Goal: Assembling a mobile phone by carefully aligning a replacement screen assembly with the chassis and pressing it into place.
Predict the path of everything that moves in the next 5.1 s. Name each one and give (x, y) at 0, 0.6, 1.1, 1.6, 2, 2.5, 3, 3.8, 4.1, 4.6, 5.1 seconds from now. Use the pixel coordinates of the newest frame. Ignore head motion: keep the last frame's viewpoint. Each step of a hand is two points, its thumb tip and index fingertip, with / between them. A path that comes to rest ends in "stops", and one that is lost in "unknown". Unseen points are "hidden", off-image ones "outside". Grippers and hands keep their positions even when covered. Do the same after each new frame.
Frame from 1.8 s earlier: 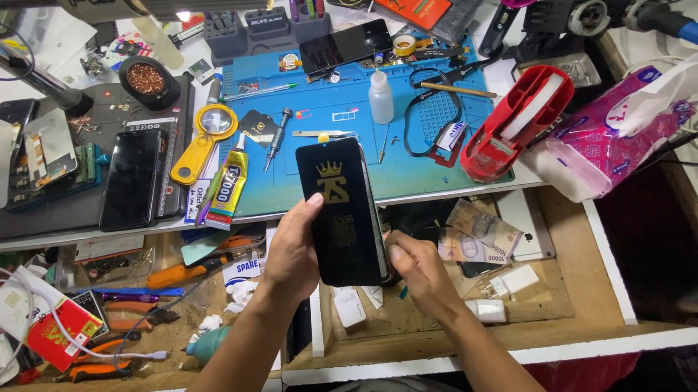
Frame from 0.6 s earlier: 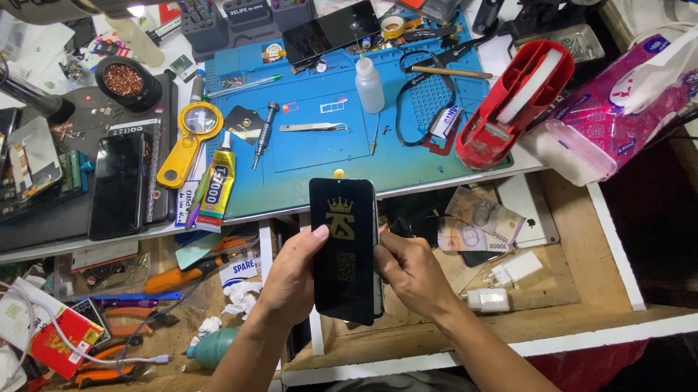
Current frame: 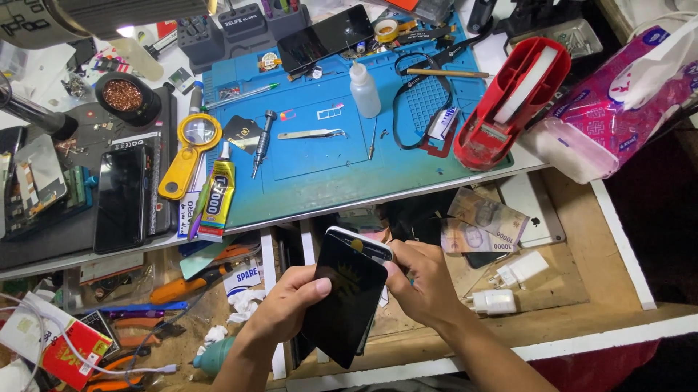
black replacement screen with gold crown logo: (342, 299) (349, 306) (313, 245) (303, 220) (308, 208) (315, 193) (320, 190) (374, 233) (375, 238) (374, 239) (384, 233)
light-edged phone chassis: (349, 290) (352, 292) (328, 242) (319, 221) (318, 208) (325, 195) (329, 187) (357, 228) (356, 233) (358, 235) (367, 232)
left hand: (328, 283)/(340, 293) (332, 296)/(330, 313) (293, 228)/(324, 224) (275, 210)/(308, 196) (276, 206)/(301, 189) (283, 193)/(306, 171) (288, 185)/(313, 167) (377, 208)/(350, 231) (367, 208)/(345, 239) (361, 218)/(342, 242) (340, 213)/(344, 215)
right hand: (387, 262)/(401, 279) (392, 268)/(392, 277) (392, 248)/(370, 204) (380, 246)/(358, 256) (375, 277)/(378, 300) (363, 270)/(372, 296) (379, 269)/(358, 237) (408, 225)/(375, 208) (411, 223)/(386, 202) (406, 228)/(382, 211) (405, 227)/(383, 213)

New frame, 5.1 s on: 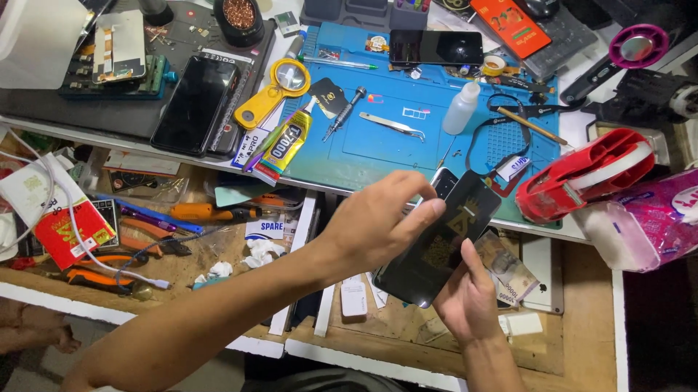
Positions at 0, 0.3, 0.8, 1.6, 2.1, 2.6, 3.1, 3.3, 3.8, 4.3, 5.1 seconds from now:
black replacement screen with gold crown logo: (438, 240) (443, 242) (446, 243) (450, 237) (453, 235) (450, 235) (444, 242) (430, 249) (428, 254) (419, 262) (410, 273)
light-edged phone chassis: (423, 232) (426, 233) (426, 234) (433, 229) (436, 225) (436, 227) (429, 232) (412, 243) (409, 248) (400, 258) (394, 270)
left hand: (440, 204)/(427, 208) (373, 280)/(349, 296) (371, 286)/(350, 305) (391, 286)/(373, 307) (394, 281)/(367, 306) (404, 301)/(388, 315) (363, 261)/(362, 277) (378, 252)/(355, 262) (382, 257)/(356, 273) (389, 215)/(364, 236) (379, 205)/(358, 226)
right hand: (466, 241)/(442, 222) (465, 246)/(450, 227) (470, 247)/(456, 229) (474, 241)/(451, 221) (475, 240)/(446, 217) (473, 241)/(447, 218) (469, 247)/(448, 222) (452, 250)/(426, 235) (450, 252)/(428, 244) (440, 260)/(417, 249) (431, 269)/(417, 272)

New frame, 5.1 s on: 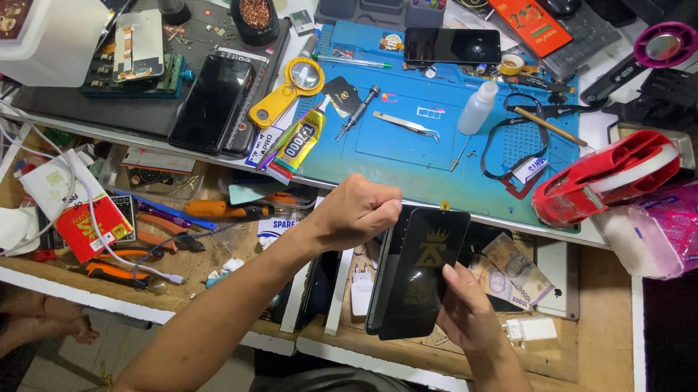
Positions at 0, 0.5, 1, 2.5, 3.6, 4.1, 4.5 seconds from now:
black replacement screen with gold crown logo: (423, 273) (428, 263) (453, 235) (426, 246) (407, 246) (410, 245) (417, 245)
light-edged phone chassis: (408, 270) (414, 260) (440, 228) (422, 240) (423, 243) stops
left hand: (394, 205)/(373, 225) (390, 179)/(384, 200) (374, 243)/(379, 245) (408, 225)/(409, 236) (389, 223)/(391, 228) (391, 226)/(390, 232) (397, 226)/(398, 232)
right hand: (445, 270)/(430, 272) (451, 262)/(426, 249) (475, 240)/(455, 229) (473, 251)/(439, 221) (516, 258)/(481, 209) (517, 258)/(477, 208) (517, 259)/(471, 207)

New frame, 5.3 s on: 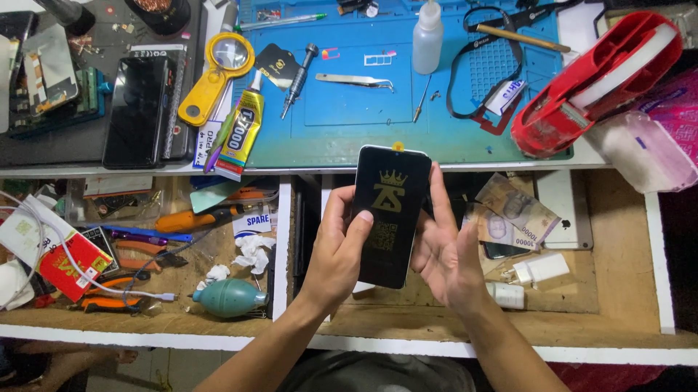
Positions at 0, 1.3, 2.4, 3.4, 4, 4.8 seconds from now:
black replacement screen with gold crown logo: (389, 217) (400, 208) (396, 193) (367, 208) (381, 207) (391, 207)
light-edged phone chassis: (390, 215) (402, 208) (405, 197) (411, 198) (410, 198) (396, 205)
left hand: (369, 211)/(376, 198) (418, 236)/(367, 160) (418, 229)/(370, 157) (408, 244)/(346, 177) (412, 240)/(361, 169) (412, 240)/(363, 165)
right hand: (480, 224)/(432, 163) (472, 226)/(449, 162) (427, 214)/(428, 170) (432, 216)/(426, 175) (430, 219)/(422, 175) (417, 229)/(406, 185)

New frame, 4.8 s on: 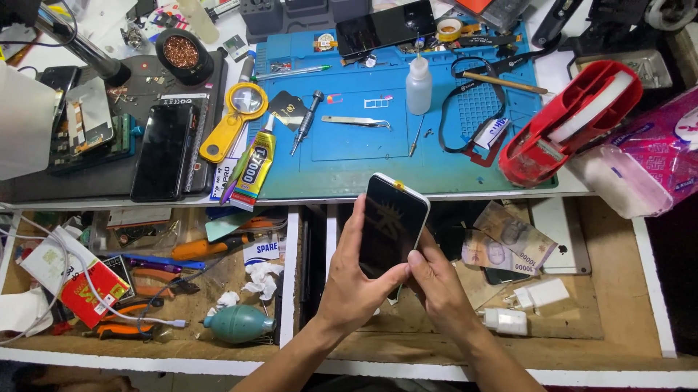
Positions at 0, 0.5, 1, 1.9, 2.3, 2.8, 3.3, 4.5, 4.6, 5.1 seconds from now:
black replacement screen with gold crown logo: (388, 233) (400, 235) (373, 220) (338, 183) (339, 186) (327, 186) (320, 187) (367, 183) (357, 182) (338, 184)
light-edged phone chassis: (393, 231) (401, 234) (374, 218) (339, 180) (340, 183) (327, 183) (319, 183) (368, 181) (358, 180) (339, 182)
left hand: (408, 263)/(362, 195) (399, 262)/(359, 189) (367, 232)/(365, 203) (333, 194)/(321, 152) (326, 200)/(312, 152) (321, 201)/(302, 154) (314, 200)/(298, 153) (342, 243)/(333, 150) (332, 245)/(316, 153) (322, 243)/(295, 152)
right hand: (412, 253)/(402, 213) (422, 241)/(416, 206) (408, 253)/(407, 207) (404, 193)/(407, 155) (371, 196)/(373, 157) (368, 209)/(368, 163) (353, 220)/(358, 166) (399, 201)/(381, 176) (389, 204)/(372, 174) (371, 204)/(356, 172)

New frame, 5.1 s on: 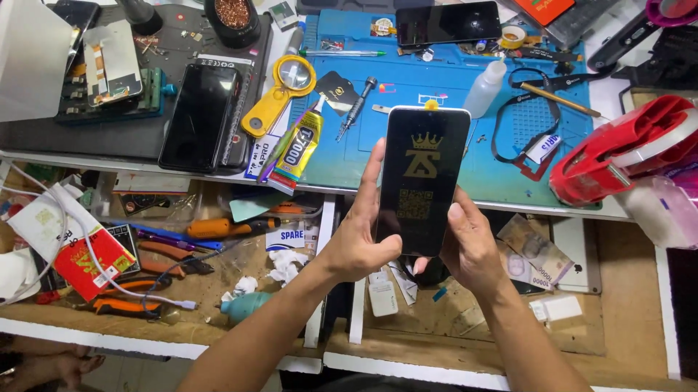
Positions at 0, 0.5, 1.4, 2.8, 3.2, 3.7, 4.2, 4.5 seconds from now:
black replacement screen with gold crown logo: (420, 182) (421, 185) (420, 187) (421, 189) (407, 196) (416, 191) (426, 183) (450, 214)
light-edged phone chassis: (421, 180) (422, 183) (422, 185) (423, 187) (408, 193) (417, 189) (427, 181) (450, 211)
left hand: (396, 243)/(383, 141) (410, 227)/(382, 142) (404, 240)/(382, 145) (395, 244)/(392, 156) (401, 216)/(395, 185) (381, 238)/(381, 145) (392, 233)/(391, 147) (418, 245)/(427, 175)
right hand: (451, 207)/(434, 171) (449, 211)/(434, 173) (451, 218)/(435, 179) (454, 215)/(438, 178) (440, 226)/(423, 186) (449, 217)/(433, 179) (458, 215)/(448, 180) (519, 204)/(488, 156)

